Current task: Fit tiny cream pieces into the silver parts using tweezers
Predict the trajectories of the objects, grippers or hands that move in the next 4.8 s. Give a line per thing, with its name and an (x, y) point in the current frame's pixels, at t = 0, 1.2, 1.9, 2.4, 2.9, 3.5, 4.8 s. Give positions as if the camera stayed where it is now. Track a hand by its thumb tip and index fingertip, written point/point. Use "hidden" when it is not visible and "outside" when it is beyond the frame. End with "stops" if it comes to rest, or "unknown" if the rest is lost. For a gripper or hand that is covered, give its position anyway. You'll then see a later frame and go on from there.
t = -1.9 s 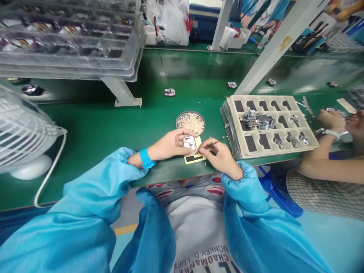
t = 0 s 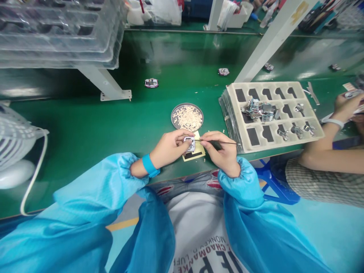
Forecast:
black tweezers: (216, 142) (264, 97) (272, 109) (207, 132) stops
silver and purple housing: (189, 144) (185, 139) (186, 142) (189, 135) stops
small shiny metal insert: hidden (249, 110) (240, 118) (190, 135) stops
left hand: (193, 143)/(194, 137) (192, 138)/(188, 131) (191, 134)/(190, 133) (186, 137)/(191, 126) (190, 144)/(192, 126) (190, 142)/(193, 126) (191, 138)/(190, 130)
right hand: (203, 143)/(203, 142) (255, 103)/(258, 100) (247, 117)/(247, 116) (191, 138)/(193, 141) (193, 137)/(195, 141) (193, 136)/(195, 142) (192, 138)/(193, 132)

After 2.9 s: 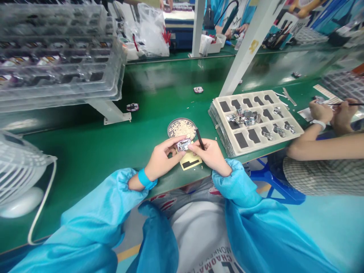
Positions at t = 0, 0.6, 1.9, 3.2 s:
left hand: (186, 153)/(186, 137) (186, 152)/(187, 138) (186, 149)/(185, 141) (185, 151)/(187, 145)
right hand: (188, 147)/(191, 150) (188, 146)/(191, 151) (187, 148)/(188, 142) (195, 149)/(195, 148)

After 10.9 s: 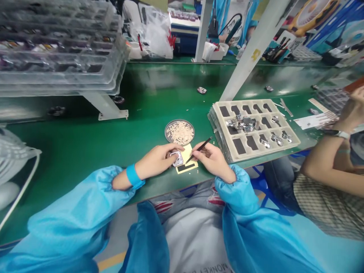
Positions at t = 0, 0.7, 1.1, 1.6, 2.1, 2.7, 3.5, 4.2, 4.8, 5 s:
black tweezers: (198, 150) (203, 152) (201, 152) (201, 152) (202, 156) (202, 155) (250, 112) (247, 119) (246, 122) (263, 118)
small shiny metal insert: hidden hidden hidden hidden hidden hidden (233, 122) (235, 121) (235, 123) (243, 120)
left hand: (178, 156)/(183, 151) (178, 157)/(185, 150) (179, 157)/(185, 150) (178, 156)/(185, 150) (178, 159)/(186, 149) (178, 157)/(184, 151) (187, 154)/(184, 151) stops
right hand: (194, 153)/(194, 151) (196, 154)/(195, 152) (195, 154)/(194, 152) (194, 155)/(193, 153) (195, 158)/(193, 155) (195, 157)/(194, 156) (239, 118)/(245, 118) (238, 120)/(239, 119) (242, 123)/(241, 121) (249, 115)/(246, 119)

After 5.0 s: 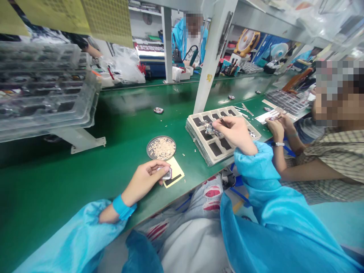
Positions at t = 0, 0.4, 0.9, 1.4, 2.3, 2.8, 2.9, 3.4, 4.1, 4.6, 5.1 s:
black tweezers: (224, 124) (189, 160) (181, 159) (181, 154) (185, 157) (180, 157) (178, 159) (181, 163) (192, 147) (189, 150) (182, 162)
silver and purple housing: (165, 174) (159, 173) (157, 178) (156, 172) (159, 163) (157, 163) (156, 163) (159, 165) (129, 123) (137, 114) (116, 124)
silver and purple housing: (159, 110) (159, 110) (159, 110) (159, 110) (159, 110) (159, 110) (159, 110) (159, 110) (159, 110) (157, 136) (154, 168)
small shiny metal insert: (210, 128) (178, 164) (167, 162) (171, 152) (168, 162) (164, 162) (163, 162) (165, 164) hidden hidden hidden
left hand: (172, 168)/(170, 169) (165, 161)/(169, 165) (165, 164)/(168, 170) (161, 160)/(167, 161) (166, 170)/(166, 155) (165, 166)/(165, 156) (164, 164)/(163, 156) (165, 166)/(164, 163) (130, 124)/(129, 121) (146, 115)/(135, 112) (166, 174)/(159, 162)
right hand: (213, 123)/(213, 127) (178, 162)/(182, 161) (167, 165)/(170, 160) (173, 157)/(175, 154) (170, 162)/(175, 169) (166, 162)/(168, 157) (164, 163)/(166, 159) (166, 163)/(168, 162) (186, 148)/(182, 154) (181, 154)/(183, 155) (175, 169)/(176, 166)

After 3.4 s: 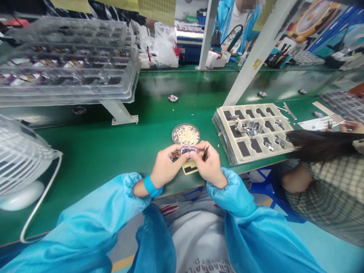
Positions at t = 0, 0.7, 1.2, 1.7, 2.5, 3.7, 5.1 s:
black tweezers: (205, 154) (220, 141) (216, 143) (205, 153) (212, 156) (210, 157) (262, 115)
silver and purple housing: (189, 152) (161, 105) (168, 98) (154, 102) stops
silver and purple housing: (173, 99) (173, 99) (177, 124) (182, 153) (183, 157) stops
left hand: (190, 153)/(188, 151) (161, 107)/(160, 103) (175, 100)/(165, 95) (189, 162)/(183, 149) (186, 156)/(186, 153) (187, 155)/(189, 153) (187, 156)/(185, 151)
right hand: (191, 151)/(193, 150) (214, 141)/(207, 146) (208, 145)/(207, 147) (197, 159)/(198, 156) (201, 158)/(202, 156) (200, 161)/(201, 159) (245, 123)/(246, 125)

